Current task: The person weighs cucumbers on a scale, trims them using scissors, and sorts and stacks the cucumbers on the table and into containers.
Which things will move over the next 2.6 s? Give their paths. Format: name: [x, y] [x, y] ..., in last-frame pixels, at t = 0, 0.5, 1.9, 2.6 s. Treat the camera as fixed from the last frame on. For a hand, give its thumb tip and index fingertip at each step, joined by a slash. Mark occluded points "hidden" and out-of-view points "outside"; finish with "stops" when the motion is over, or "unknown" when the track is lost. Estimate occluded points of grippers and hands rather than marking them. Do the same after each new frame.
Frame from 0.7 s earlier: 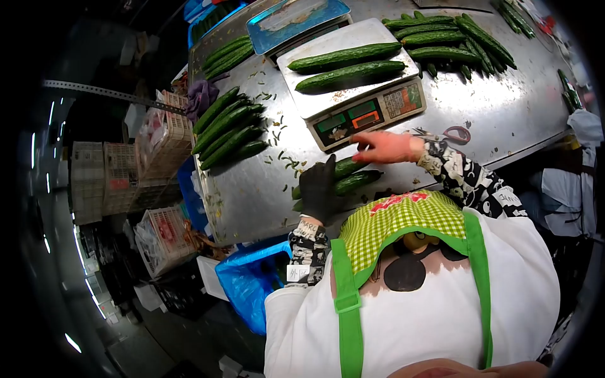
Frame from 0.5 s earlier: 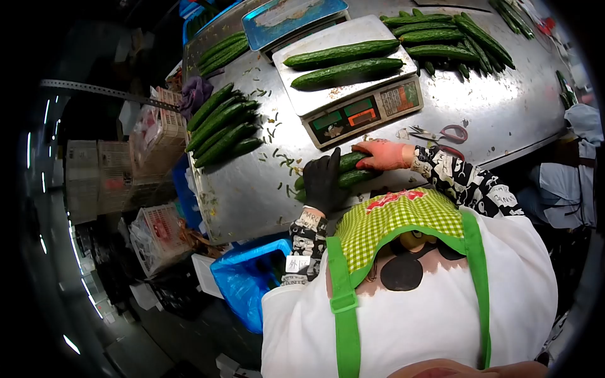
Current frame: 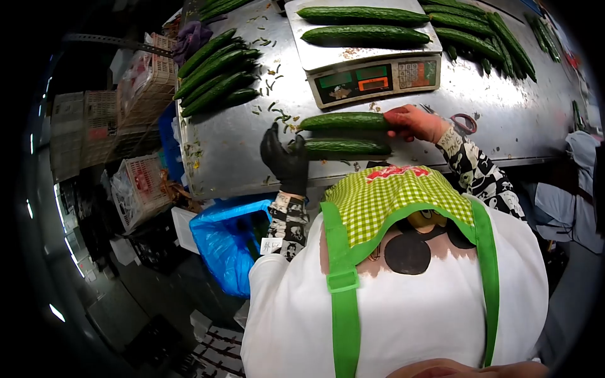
dark green cucumber: [346, 122] [361, 111] [382, 43] [364, 37]
slender green cucumber: [363, 16] [363, 16] [365, 0] [485, 98]
thick green cucumber: [365, 37] [365, 37] [373, 27] [360, 12]
left hand: [305, 139]/[280, 123] [340, 137]/[328, 116] [359, 50]/[359, 10] [330, 59]/[299, 19]
right hand: [386, 116]/[381, 125] [393, 111]/[389, 110] [388, 13]/outside [487, 122]/[498, 117]

